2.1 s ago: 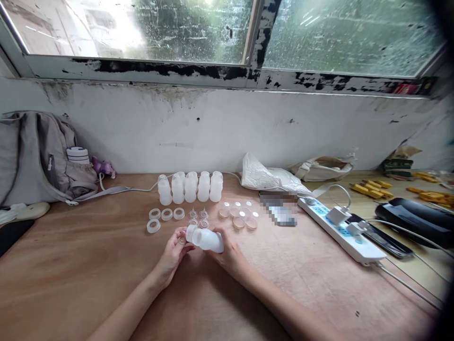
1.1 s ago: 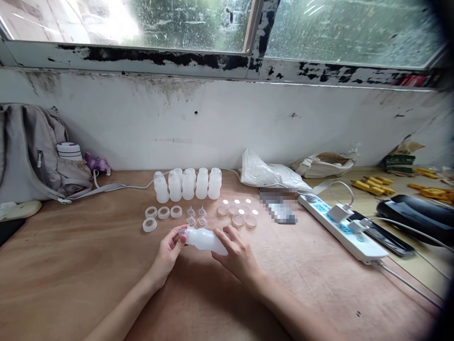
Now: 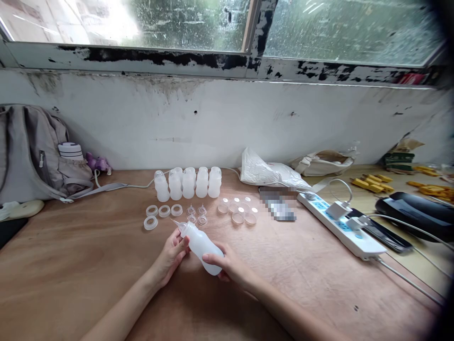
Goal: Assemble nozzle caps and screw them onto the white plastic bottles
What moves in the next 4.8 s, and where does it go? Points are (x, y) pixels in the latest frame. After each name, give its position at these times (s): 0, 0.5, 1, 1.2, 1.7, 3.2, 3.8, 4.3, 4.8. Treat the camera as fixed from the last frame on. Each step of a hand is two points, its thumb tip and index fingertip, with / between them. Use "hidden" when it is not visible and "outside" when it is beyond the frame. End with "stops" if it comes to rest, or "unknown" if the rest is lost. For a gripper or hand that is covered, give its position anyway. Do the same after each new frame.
white plastic bottle: (206, 250) (206, 249) (221, 228) (218, 235) (214, 241) (210, 240) (208, 234) (208, 238) (212, 241)
assembled nozzle cap: (184, 229) (196, 229) (198, 231) (196, 235) (192, 243) (187, 242) (187, 238) (187, 240) (190, 241)
left hand: (189, 234)/(194, 224) (183, 229)/(189, 228) (194, 247)/(196, 225) (193, 246)/(197, 230) (192, 251)/(194, 235) (197, 252)/(191, 237) (190, 236)/(190, 230) (191, 241)/(192, 230) (196, 247)/(195, 234)
right hand: (203, 256)/(201, 253) (204, 255)/(203, 250) (221, 235)/(226, 224) (223, 244)/(223, 231) (218, 249)/(213, 233) (224, 230)/(215, 236) (224, 233)/(217, 220) (219, 246)/(215, 227) (216, 241)/(216, 233)

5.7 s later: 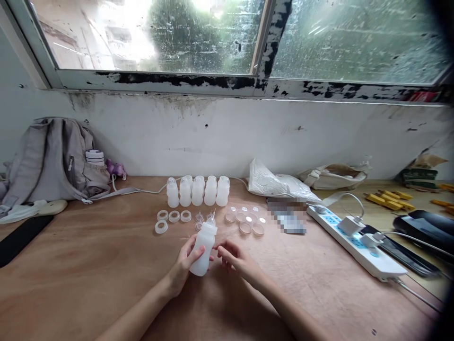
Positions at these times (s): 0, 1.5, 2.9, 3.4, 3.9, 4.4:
white plastic bottle: (202, 253) (202, 249) (191, 238) (190, 240) stops
assembled nozzle cap: (209, 227) (207, 229) (202, 222) (203, 223) stops
clear dome cover: (231, 215) (231, 215) (220, 202) (208, 218) stops
left hand: (205, 246)/(210, 239) (208, 260)/(206, 244) (195, 235)/(191, 228) (195, 236)/(193, 231) (194, 236)/(193, 233) (194, 237)/(194, 235)
right hand: (218, 249)/(214, 251) (201, 231)/(198, 222) (226, 201)/(224, 201) (211, 214)/(211, 217) (213, 216)/(212, 218) (214, 216)/(214, 219)

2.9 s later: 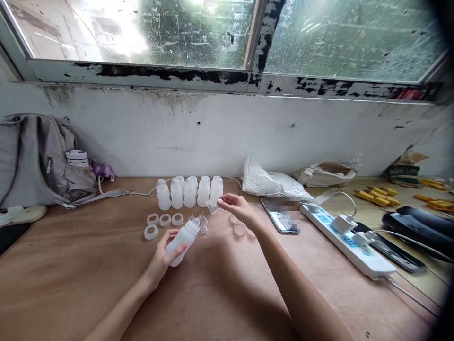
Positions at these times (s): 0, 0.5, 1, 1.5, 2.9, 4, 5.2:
white plastic bottle: (182, 245) (180, 247) (179, 248) (180, 249) (176, 254) (212, 222) (227, 189)
assembled nozzle cap: (194, 226) (194, 229) (195, 229) (195, 230) (196, 248) (222, 201) (229, 176)
clear dome cover: (212, 206) (199, 224) (199, 226) (200, 226) (202, 247) (224, 197) (230, 174)
left hand: (186, 242)/(182, 233) (185, 244)/(184, 237) (184, 244)/(184, 240) (184, 244)/(184, 241) (182, 247)/(183, 243) (190, 248)/(184, 230) (174, 241)/(176, 230)
right hand: (218, 204)/(217, 203) (203, 219)/(202, 221) (205, 221)/(204, 223) (205, 221)/(206, 224) (195, 231)/(194, 239) (220, 208)/(219, 195) (228, 180)/(230, 174)

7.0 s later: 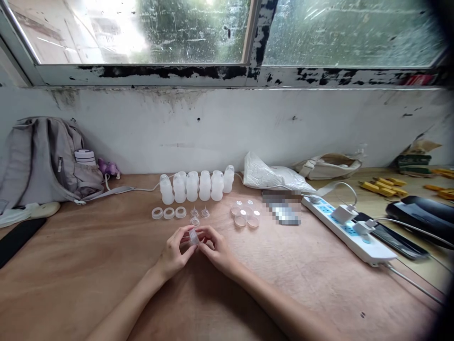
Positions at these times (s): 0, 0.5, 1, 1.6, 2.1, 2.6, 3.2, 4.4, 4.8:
white screw ring: (193, 238) (194, 239) (194, 239) (197, 237) (195, 243) stops
left hand: (194, 245)/(195, 228) (196, 247)/(197, 231) (196, 248)/(197, 231) (193, 240)/(194, 228) (192, 242)/(194, 242) (196, 242)/(196, 242) (195, 242)/(196, 240) (193, 245)/(196, 237) (195, 247)/(197, 241)
right hand: (202, 244)/(196, 232) (204, 242)/(200, 229) (206, 234)/(203, 227) (199, 236)/(199, 236) (198, 242)/(198, 243) (198, 241)/(197, 245) (198, 242)/(197, 243) stops

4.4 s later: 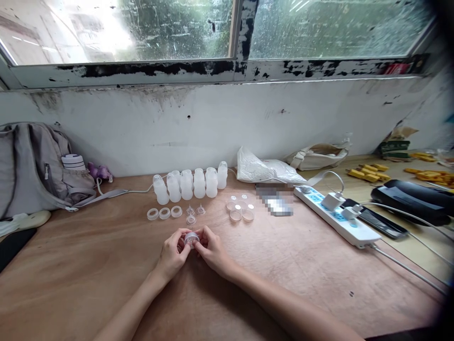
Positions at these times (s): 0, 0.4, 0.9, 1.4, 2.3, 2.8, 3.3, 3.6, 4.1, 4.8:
white screw ring: (191, 239) (192, 241) (191, 243) (192, 244) (189, 245) (184, 240) (179, 236) (166, 229) (169, 222) (183, 228)
clear silicone nozzle: (191, 239) (192, 241) (191, 243) (192, 242) (192, 240) (186, 234) (182, 231) (166, 228) (169, 221) (179, 226)
white plastic bottle: (209, 171) (209, 171) (209, 171) (209, 171) (209, 171) (209, 171) (208, 171) (210, 150) (198, 238) (202, 235)
left hand: (190, 243)/(192, 235) (192, 245)/(194, 238) (190, 243)/(192, 244) (191, 242)/(192, 241) (189, 241)/(190, 237) (185, 238)/(183, 235) (179, 231)/(179, 230) (169, 223)/(172, 220) (162, 221)/(169, 213) (179, 230)/(183, 223)
right hand: (195, 241)/(195, 239) (195, 242)/(196, 241) (194, 241)/(195, 244) (194, 241)/(195, 242) (200, 217)/(200, 218) (206, 157)/(205, 155) (199, 156)/(201, 153) (211, 142)/(212, 138) (200, 229)/(195, 217) (201, 245)/(197, 219)

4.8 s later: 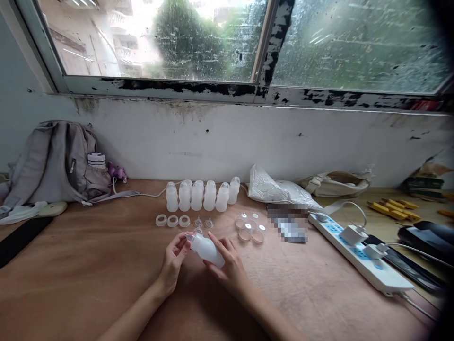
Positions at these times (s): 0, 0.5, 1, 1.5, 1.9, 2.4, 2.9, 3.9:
white screw ring: (193, 241) (194, 244) (198, 245) (191, 245) (194, 247) (194, 252) stops
clear silicone nozzle: (189, 238) (189, 241) (194, 242) (185, 243) (189, 248) (189, 253) stops
white plastic bottle: (209, 251) (211, 253) (217, 262) (211, 250) (215, 247) stops
left hand: (190, 242)/(193, 235) (195, 245)/(194, 238) (198, 253)/(198, 242) (193, 247)/(192, 234) (197, 250)/(197, 239) (196, 246)/(200, 250) (200, 253)/(198, 244) (203, 265)/(198, 246)
right hand: (209, 262)/(207, 233) (217, 262)/(208, 234) (215, 273)/(206, 258) (219, 247)/(216, 243) (221, 251)/(220, 237) (221, 260)/(221, 239) (224, 244)/(220, 236) (228, 237)/(227, 254)

